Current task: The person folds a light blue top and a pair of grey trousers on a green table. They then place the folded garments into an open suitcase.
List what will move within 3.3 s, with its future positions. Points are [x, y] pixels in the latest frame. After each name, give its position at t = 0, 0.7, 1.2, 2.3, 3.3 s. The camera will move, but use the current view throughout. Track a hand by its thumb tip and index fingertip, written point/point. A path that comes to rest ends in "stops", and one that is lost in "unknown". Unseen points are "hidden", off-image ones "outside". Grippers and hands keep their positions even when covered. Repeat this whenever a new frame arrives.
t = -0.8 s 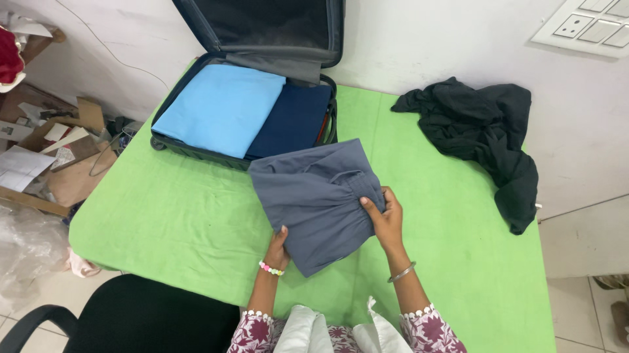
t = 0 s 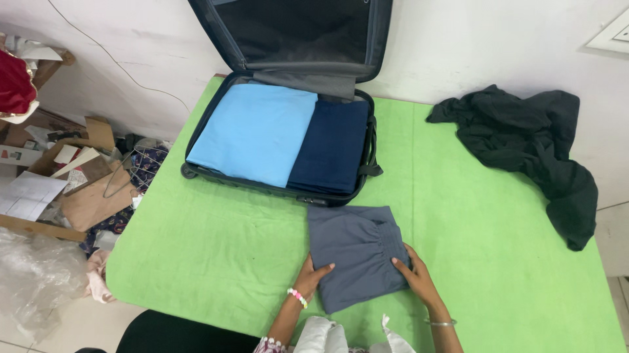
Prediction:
folded grey trousers: [356, 255] [322, 136] [320, 142] [321, 105] [318, 132]
left hand: [333, 266]/[326, 248] [310, 160]/[315, 152] [302, 154]/[304, 151] [327, 132]/[342, 107] [323, 181]/[335, 154]
right hand: [395, 263]/[401, 247] [338, 96]/[332, 79] [338, 112]/[337, 104] [353, 121]/[335, 115] [339, 180]/[352, 158]

